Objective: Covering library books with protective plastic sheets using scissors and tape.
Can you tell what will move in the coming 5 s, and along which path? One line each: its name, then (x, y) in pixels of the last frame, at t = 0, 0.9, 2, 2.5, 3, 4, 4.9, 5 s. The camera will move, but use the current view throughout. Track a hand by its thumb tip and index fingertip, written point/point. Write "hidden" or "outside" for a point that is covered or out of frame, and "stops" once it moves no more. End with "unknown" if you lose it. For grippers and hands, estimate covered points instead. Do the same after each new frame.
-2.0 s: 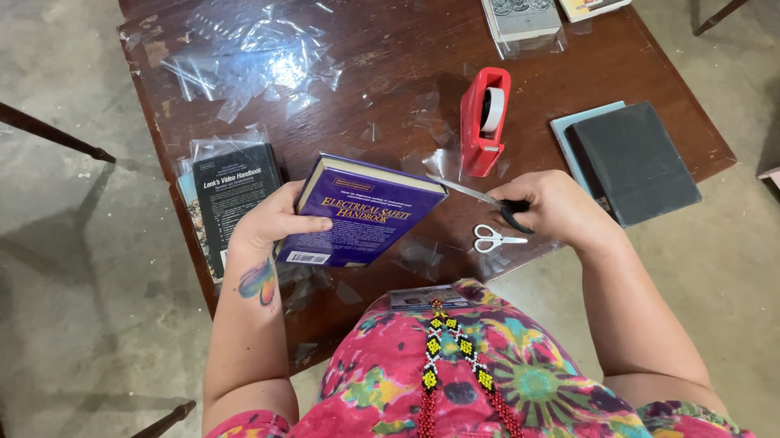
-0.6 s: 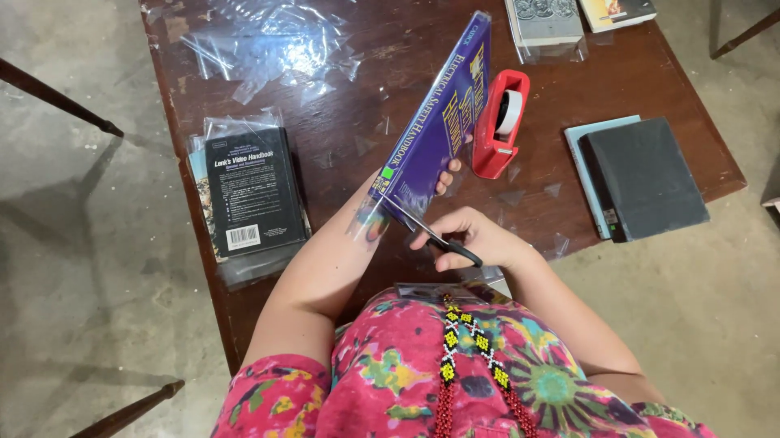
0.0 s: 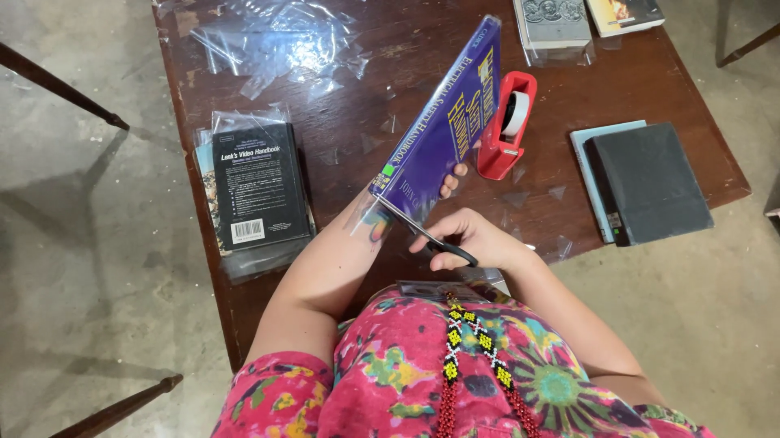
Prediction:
purple Electrical Safety Handbook: (441, 119) (415, 113) (453, 180) (501, 191) (662, 182) (651, 191) stops
black-handled scissors: (423, 232) (458, 239) hidden hidden (447, 200) stops
black Lenk's Video Handbook: (258, 185) (258, 185) (258, 185) (258, 185) (258, 185) (258, 185) (301, 173) (321, 173)
left hand: (423, 136)/(470, 143) (372, 74)/(382, 78) (450, 137)/(430, 140) (505, 148)/(481, 151) (565, 203)/(587, 165) (376, 207)/(345, 179) (345, 236)/(324, 210) (360, 237)/(340, 214)
right hand: (431, 269)/(418, 252) (470, 273)/(455, 259) (451, 238)/(468, 228) (533, 203)/(500, 202) (642, 226)/(639, 214) (436, 223)/(425, 209) (363, 201)/(361, 198) (380, 205)/(375, 198)

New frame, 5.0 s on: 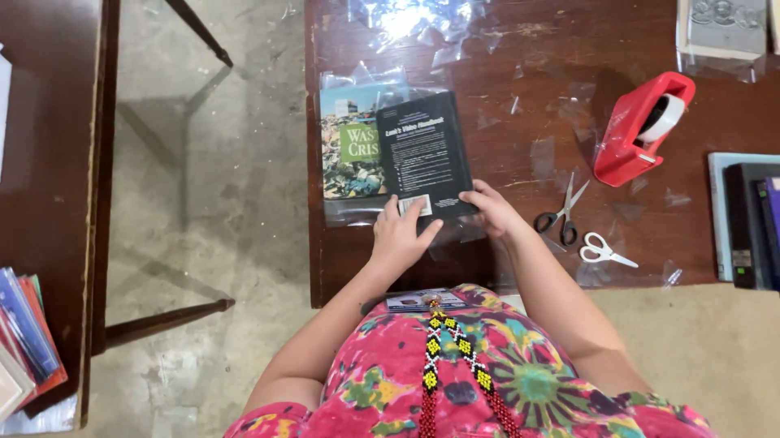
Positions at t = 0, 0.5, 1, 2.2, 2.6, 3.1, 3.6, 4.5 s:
black-handled scissors: (564, 212) (564, 212) (540, 210) (566, 200) (566, 197) (566, 191) (567, 186) (567, 203)
black Lenk's Video Handbook: (425, 158) (538, 159) (473, 173) (541, 236) (548, 241) (563, 249) (562, 253) (573, 256)
left hand: (436, 225)/(420, 198) (452, 171)/(428, 152) (406, 192)/(393, 165) (415, 232)/(412, 180) (417, 235)/(415, 182) (421, 238)/(420, 182) stops
right hand: (459, 195)/(453, 186) (463, 235)/(473, 199) (530, 226)/(545, 213) (550, 218)/(564, 183) (549, 221)/(566, 187) (552, 220)/(564, 189) (553, 212)/(566, 183) (561, 240)/(567, 206)

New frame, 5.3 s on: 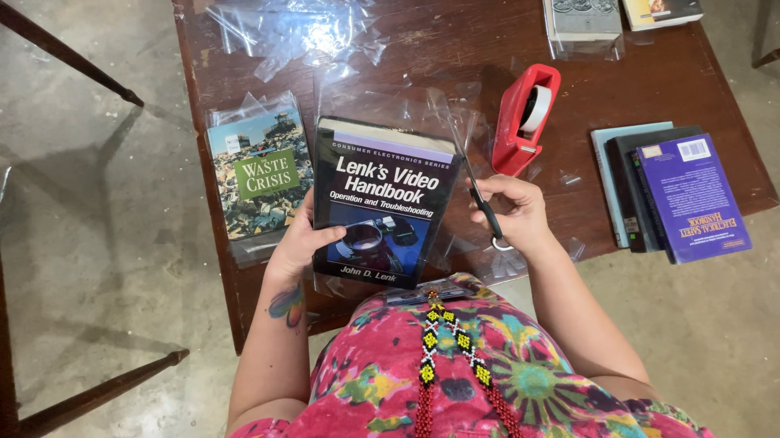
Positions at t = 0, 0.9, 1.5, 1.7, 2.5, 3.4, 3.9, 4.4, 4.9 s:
black-handled scissors: (472, 181) (471, 179) (476, 166) (471, 173) (479, 137) (474, 157) (478, 158) (478, 156) (475, 146)
black Lenk's Video Handbook: (381, 203) (382, 206) (379, 201) (356, 159) (396, 156) (384, 194) (388, 197) (387, 199) (391, 204)
left hand: (345, 232)/(340, 181) (344, 234)/(340, 182) (346, 230)/(343, 184) (339, 199)/(326, 160) (371, 168)/(357, 130) (358, 208)/(346, 178) (361, 210)/(350, 181) (362, 213)/(351, 185) (363, 216)/(353, 187)
right hand: (472, 218)/(475, 187) (466, 214)/(470, 178) (468, 196)/(474, 166) (465, 200)/(469, 174) (490, 152)/(429, 135) (458, 184)/(462, 150) (464, 188)/(469, 152) (466, 188)/(474, 154) (464, 177)/(474, 148)

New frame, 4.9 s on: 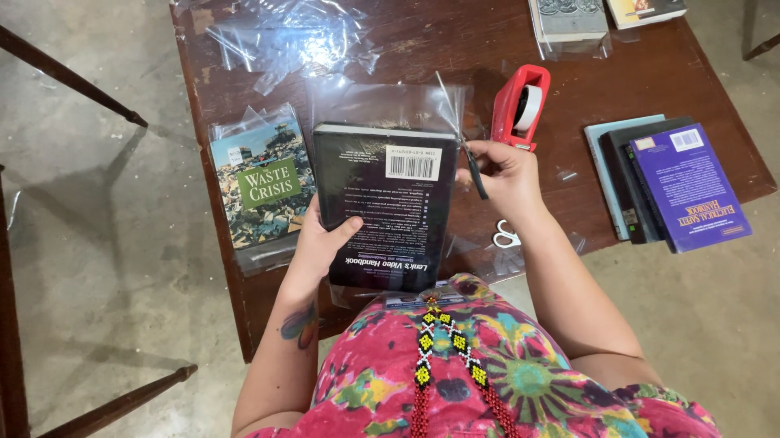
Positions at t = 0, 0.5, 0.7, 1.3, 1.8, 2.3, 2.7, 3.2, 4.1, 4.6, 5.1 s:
black-handled scissors: (464, 146) (465, 170) (465, 172) (462, 164) (437, 178) (455, 183) (464, 191) (453, 226) (451, 253) stops
small white scissors: (509, 237) (509, 237) (509, 237) (509, 237) (509, 237) (509, 237) (509, 237) (509, 237) (530, 229) hidden (399, 193)
black Lenk's Video Handbook: (385, 207) (384, 205) (386, 205) (388, 208) (377, 200) (415, 202) (411, 202) (404, 204) (400, 207) (381, 221) (364, 219)
left hand: (359, 220)/(348, 192) (359, 217)/(348, 188) (361, 218)/(348, 187) (363, 221)/(351, 189) (355, 201)/(353, 186) (429, 195)/(414, 163) (412, 193)/(403, 158) (379, 174)/(394, 142) (385, 133)/(383, 129) (391, 145)/(390, 136) (379, 147)/(378, 135)
right hand: (456, 177)/(464, 149) (469, 207)/(468, 175) (466, 207)/(466, 177) (458, 194)/(466, 166) (446, 203)/(436, 189) (428, 207)/(432, 194) (442, 217)/(455, 202) (446, 232)/(463, 220) (516, 242)/(521, 231) (450, 217)/(446, 206) (414, 232)/(418, 229)

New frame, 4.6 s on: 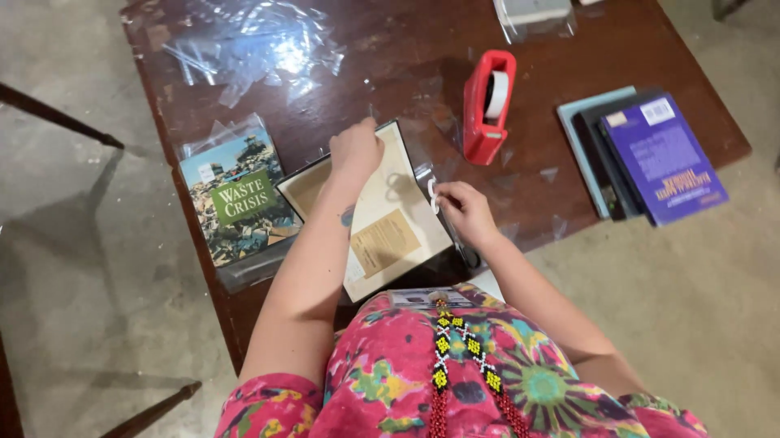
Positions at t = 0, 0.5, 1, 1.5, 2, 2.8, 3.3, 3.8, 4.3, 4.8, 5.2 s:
small white scissors: (434, 196) (401, 193) (401, 186) (398, 172) (395, 164) (400, 164) (398, 157) (392, 167) (325, 224) (334, 208) (342, 201)
black Lenk's Video Handbook: (372, 213) (354, 212) (355, 214) (353, 212) (355, 212) (356, 212) (358, 213) (354, 214) (386, 205) (405, 196) (413, 194)
left hand: (374, 134)/(372, 126) (362, 138)/(360, 125) (371, 132)/(364, 131) (375, 132)/(368, 133) (379, 131)/(371, 132) (384, 140)/(373, 134) (386, 142)/(375, 135) (354, 159)/(335, 147) (296, 176)/(298, 168) (321, 166)/(329, 166) (329, 165)/(338, 165)
right hand: (440, 202)/(435, 192) (405, 221)/(409, 218) (415, 201)/(414, 183) (401, 183)/(412, 173) (396, 175)/(407, 164) (401, 174)/(412, 168) (398, 164)/(411, 158) (395, 176)/(404, 170) (336, 229)/(340, 223) (344, 213)/(351, 209) (350, 207)/(357, 202)

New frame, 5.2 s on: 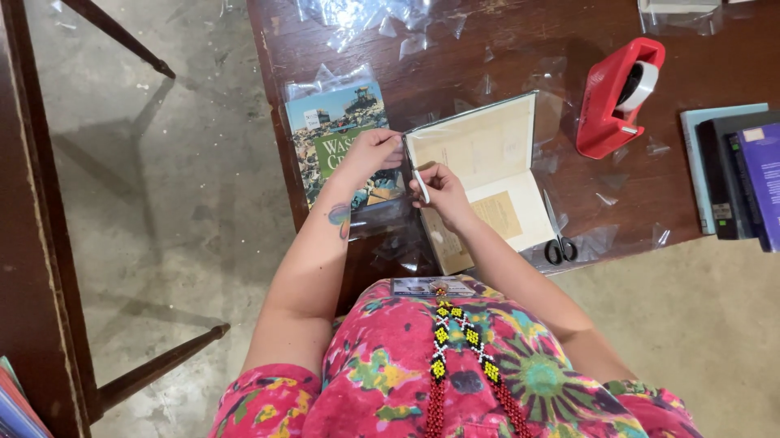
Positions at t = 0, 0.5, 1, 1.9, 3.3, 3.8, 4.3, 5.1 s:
small white scissors: (417, 178) (420, 177) (427, 176) (581, 193) (541, 189) stops
black Lenk's Video Handbook: (478, 180) (480, 181) (479, 179) (472, 186) (395, 199) (399, 194) (402, 193) (405, 191)
piece of clear tape: hidden hidden hidden hidden hidden hidden (554, 119) (492, 151)
left hand: (397, 138)/(404, 140) (399, 141)/(407, 142) (398, 140)/(407, 138) (436, 133)/(432, 122) (431, 124)/(425, 110) (429, 131)/(427, 109) (434, 130)/(432, 111) (436, 128)/(433, 114)
right hand: (413, 184)/(420, 180) (415, 181)/(422, 178) (418, 181)/(424, 177) (567, 194)/(583, 195) (434, 174)/(441, 174) (549, 127)/(558, 128) (563, 112)/(556, 126) (493, 150)/(495, 151)

